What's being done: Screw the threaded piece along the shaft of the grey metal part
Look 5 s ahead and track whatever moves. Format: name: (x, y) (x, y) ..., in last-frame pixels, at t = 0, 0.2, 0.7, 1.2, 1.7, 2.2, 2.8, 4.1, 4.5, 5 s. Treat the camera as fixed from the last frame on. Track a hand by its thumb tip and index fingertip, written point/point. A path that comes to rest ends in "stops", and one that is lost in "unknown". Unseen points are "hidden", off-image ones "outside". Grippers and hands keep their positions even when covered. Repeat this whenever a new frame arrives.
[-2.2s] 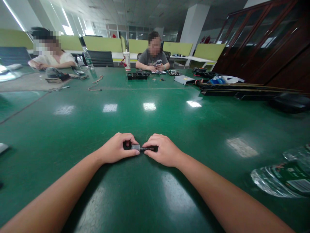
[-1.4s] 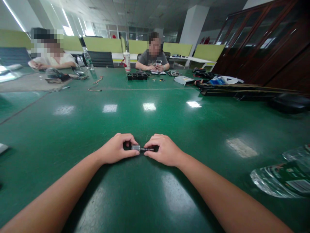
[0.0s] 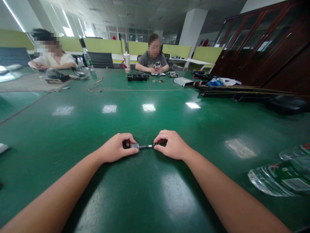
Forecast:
black spiral threaded piece: (159, 144) (159, 144) (147, 148) (147, 148) (147, 149) (148, 149) (147, 149) (158, 143) (156, 144) (146, 148)
right hand: (155, 146)/(154, 145) (154, 148)/(153, 146) (146, 151)/(141, 146) (146, 151)/(141, 147) (145, 152)/(142, 149) (146, 151)/(143, 149) (146, 152)/(145, 149) (155, 145)/(153, 144) (152, 147)/(150, 146) (146, 151)/(143, 149)

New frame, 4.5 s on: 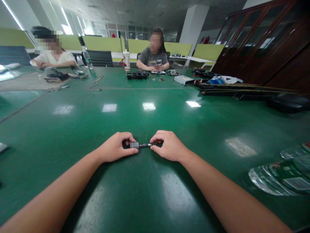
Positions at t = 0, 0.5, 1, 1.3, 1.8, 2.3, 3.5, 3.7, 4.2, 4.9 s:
black spiral threaded piece: (156, 144) (146, 148) (147, 148) (148, 148) (148, 148) (148, 148) (150, 146) (153, 144) (157, 142) (147, 147)
right hand: (152, 147)/(150, 145) (146, 150)/(143, 148) (144, 151)/(141, 148) (145, 152)/(142, 149) (146, 151)/(143, 149) (145, 153)/(144, 150) (148, 149)/(148, 148) (150, 147)/(149, 146) (153, 146)/(152, 144) (147, 149)/(142, 145)

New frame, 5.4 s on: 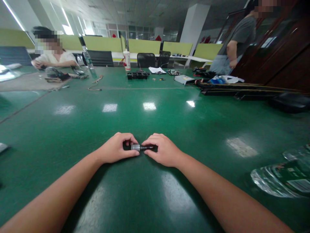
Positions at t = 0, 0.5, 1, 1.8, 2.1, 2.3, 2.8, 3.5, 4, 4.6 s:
black spiral threaded piece: (147, 148) (147, 147) (148, 148) (147, 147) (147, 146) (155, 142) (155, 142) (146, 145) stops
right hand: (146, 152)/(142, 148) (144, 151)/(141, 149) (146, 151)/(143, 149) (145, 151)/(145, 148) (147, 149)/(146, 147) (153, 144)/(151, 143) (153, 145)/(151, 144) (147, 148)/(142, 142) (145, 149)/(140, 146) (145, 150)/(142, 148)

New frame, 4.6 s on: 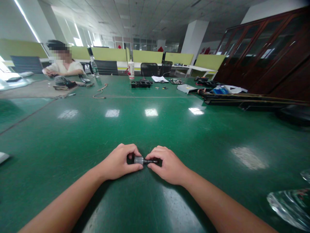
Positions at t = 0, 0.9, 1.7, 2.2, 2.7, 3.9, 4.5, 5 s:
black spiral threaded piece: (151, 162) (151, 161) (156, 159) (163, 154) (156, 158) (151, 162) stops
right hand: (149, 166)/(146, 163) (151, 165)/(149, 163) (155, 163)/(153, 161) (161, 157)/(159, 156) (154, 162)/(152, 159) (149, 167)/(146, 163) (151, 166)/(147, 164) (150, 167)/(150, 164)

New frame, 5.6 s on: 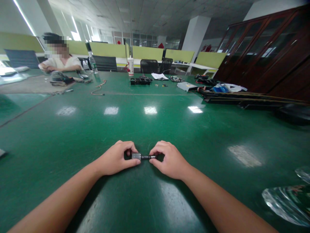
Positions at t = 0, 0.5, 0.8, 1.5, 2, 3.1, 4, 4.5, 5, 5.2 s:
black spiral threaded piece: (153, 157) (161, 152) (159, 153) (152, 156) (147, 158) (148, 157) (147, 156) (160, 152) (146, 159) (145, 159)
right hand: (152, 160)/(150, 158) (158, 155)/(157, 153) (155, 157)/(154, 155) (151, 161)/(147, 158) (148, 160)/(144, 157) (145, 159)/(143, 158) (149, 160)/(144, 155) (159, 155)/(155, 153) (148, 160)/(142, 153) (148, 159)/(142, 154)

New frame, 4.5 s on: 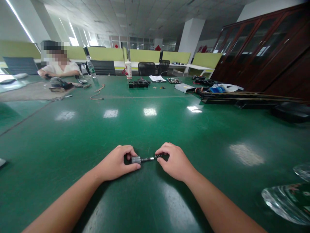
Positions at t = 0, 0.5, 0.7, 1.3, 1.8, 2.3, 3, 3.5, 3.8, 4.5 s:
black spiral threaded piece: (160, 156) (146, 163) (146, 163) (149, 161) (149, 161) (148, 161) (148, 160) (155, 158) (155, 158) (158, 157)
left hand: (140, 166)/(136, 161) (141, 169)/(138, 159) (139, 166)/(138, 160) (140, 173)/(137, 161) (140, 171)/(137, 161) (138, 168)/(136, 162) stops
right hand: (160, 158)/(155, 157) (148, 164)/(142, 158) (148, 163)/(143, 158) (149, 163)/(143, 160) (149, 166)/(145, 162) (149, 164)/(145, 161) (152, 161)/(148, 159) (154, 160)/(149, 158) (155, 161)/(150, 159) (159, 159)/(154, 157)

